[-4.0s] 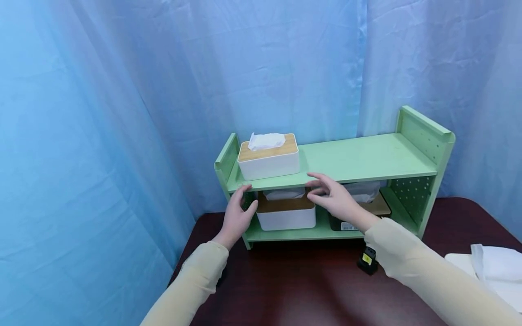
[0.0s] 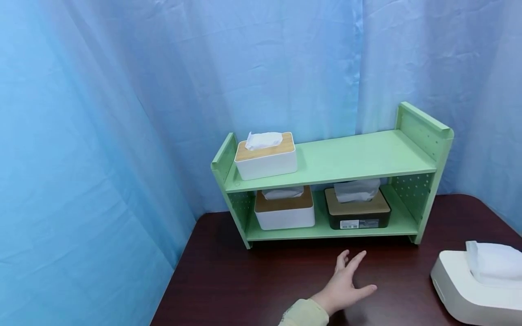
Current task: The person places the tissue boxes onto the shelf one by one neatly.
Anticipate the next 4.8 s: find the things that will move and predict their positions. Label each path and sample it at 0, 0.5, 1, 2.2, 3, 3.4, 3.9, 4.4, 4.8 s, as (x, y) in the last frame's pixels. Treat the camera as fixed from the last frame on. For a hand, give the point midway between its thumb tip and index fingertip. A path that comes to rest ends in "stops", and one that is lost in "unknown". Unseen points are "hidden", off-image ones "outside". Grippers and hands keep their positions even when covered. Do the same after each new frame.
cream rounded tissue box: hidden (456, 279) (430, 275) (389, 272) (371, 272) (367, 273) (368, 272) (368, 262) (364, 224)
left hand: (373, 266) (375, 266) (380, 269) (364, 273) (346, 275) (343, 276) (341, 275) (337, 266) (330, 234)

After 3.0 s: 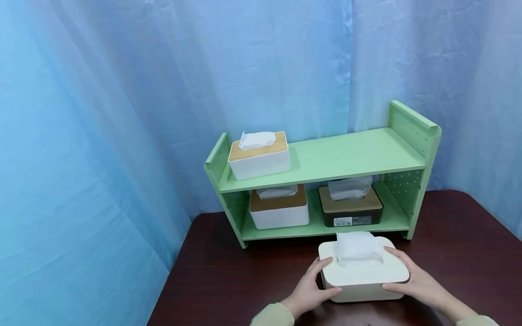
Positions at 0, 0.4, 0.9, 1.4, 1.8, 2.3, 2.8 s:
cream rounded tissue box: (363, 268) (359, 269) (357, 266) (355, 256) (350, 219) (349, 176) hidden
left hand: (340, 271) (337, 273) (335, 271) (331, 263) (323, 232) (319, 194) unknown
right hand: (387, 262) (383, 262) (381, 260) (381, 251) (381, 217) (381, 177) unknown

